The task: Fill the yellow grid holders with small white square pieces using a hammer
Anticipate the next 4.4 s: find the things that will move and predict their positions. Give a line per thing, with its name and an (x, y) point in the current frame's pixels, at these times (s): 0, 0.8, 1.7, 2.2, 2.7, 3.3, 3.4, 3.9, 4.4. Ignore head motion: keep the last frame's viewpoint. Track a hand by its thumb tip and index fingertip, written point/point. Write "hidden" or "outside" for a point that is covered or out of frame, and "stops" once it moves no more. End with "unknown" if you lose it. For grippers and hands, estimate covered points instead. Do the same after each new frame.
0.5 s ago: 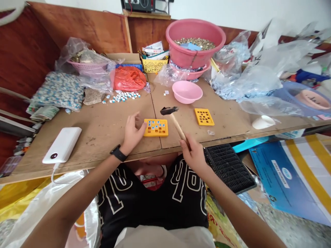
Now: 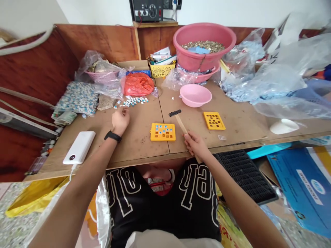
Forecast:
wooden-handled hammer: (183, 127) (185, 125) (187, 126) (188, 125) (186, 127) (186, 130) (189, 124) (184, 125) (185, 127)
left hand: (128, 111)/(128, 108) (128, 110)/(126, 110) (138, 117)/(138, 116) (169, 132)/(171, 132) (168, 134)/(171, 131) (151, 123)/(151, 123) (145, 118)/(147, 120) (133, 103)/(133, 103) (139, 106)/(140, 105)
right hand: (183, 133)/(184, 137) (186, 132)/(184, 136) (186, 132)/(185, 135) (187, 132)/(186, 135) (190, 140)/(189, 138) (190, 144)/(189, 144) (190, 137)/(188, 138) (184, 133)/(185, 136) (184, 133)/(184, 135)

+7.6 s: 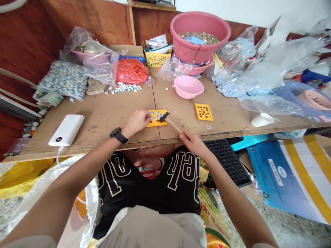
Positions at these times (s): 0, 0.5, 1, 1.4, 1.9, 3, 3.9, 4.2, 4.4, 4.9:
wooden-handled hammer: (175, 127) (170, 118) (174, 115) (176, 112) (178, 113) hidden (174, 111) stops
small white and blue square piece: hidden hidden hidden hidden (141, 102) (150, 121) hidden hidden hidden hidden
left hand: (150, 119)/(151, 121) (146, 118)/(144, 115) (133, 103)/(135, 104) (136, 89)/(135, 89) (140, 103)/(142, 102) (150, 123)/(150, 122) (126, 91)/(128, 89) (128, 91)/(128, 89) (130, 91)/(133, 90) (152, 112)/(153, 113)
right hand: (179, 135)/(180, 139) (176, 130)/(174, 128) unknown

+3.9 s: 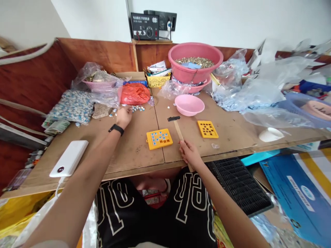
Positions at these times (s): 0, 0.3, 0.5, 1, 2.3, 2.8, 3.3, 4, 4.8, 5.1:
small white and blue square piece: hidden hidden hidden (159, 132) (167, 132) hidden hidden hidden hidden hidden
small white and blue square piece: hidden hidden hidden hidden hidden hidden hidden (143, 108) (138, 137) (146, 139)
left hand: (131, 113)/(133, 111) (133, 113)/(133, 111) (136, 113)/(138, 112) (157, 135)/(158, 135) (162, 138)/(168, 135) (160, 140)/(160, 136) (139, 129)/(139, 131) (141, 113)/(142, 112) (137, 133)/(137, 132) (142, 137)/(142, 137)
right hand: (179, 140)/(178, 145) (179, 140)/(178, 144) (179, 141)/(178, 144) (179, 140)/(178, 144) (181, 140)/(180, 144) (186, 152)/(185, 149) unknown

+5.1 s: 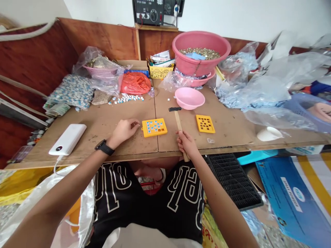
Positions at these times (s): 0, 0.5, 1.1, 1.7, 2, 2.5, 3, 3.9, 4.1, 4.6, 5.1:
wooden-handled hammer: (179, 125) (180, 125) (183, 129) (186, 122) (182, 124) (185, 122) (185, 123) (182, 126) (183, 131) stops
small white and blue square piece: (142, 128) (163, 128) (161, 124) hidden hidden hidden hidden hidden hidden hidden hidden
small white and blue square piece: hidden hidden hidden hidden hidden hidden (153, 112) (164, 127) hidden hidden hidden
left hand: (138, 126)/(138, 126) (160, 129)/(162, 130) (161, 127)/(162, 124) (152, 128)/(153, 124) (142, 104)/(142, 104) (146, 101)/(147, 100) (152, 113)/(153, 114) (162, 126)/(166, 125) (162, 126)/(165, 125) (162, 130)/(165, 130) (162, 136)/(162, 124)
right hand: (178, 131)/(177, 135) (179, 131)/(178, 134) (185, 141)/(186, 141) (183, 132)/(184, 135) (180, 128)/(180, 132) (184, 127)/(182, 131) (183, 129)/(182, 131) (184, 138)/(182, 138) (187, 143)/(186, 141) (190, 143)/(190, 141) (189, 147)/(187, 143)

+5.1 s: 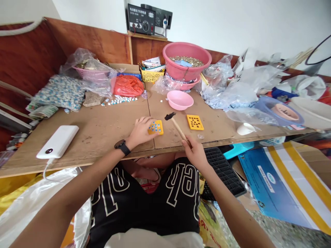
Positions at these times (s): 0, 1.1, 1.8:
wooden-handled hammer: (178, 128) (171, 124) (171, 125)
yellow grid holder with blue and white pieces: (153, 127) (53, 217) (30, 235)
left hand: (157, 134)/(157, 123) (71, 207)/(24, 203) (56, 237)/(39, 215)
right hand: (183, 142)/(181, 139) (177, 132)/(179, 127) (177, 132)/(178, 128)

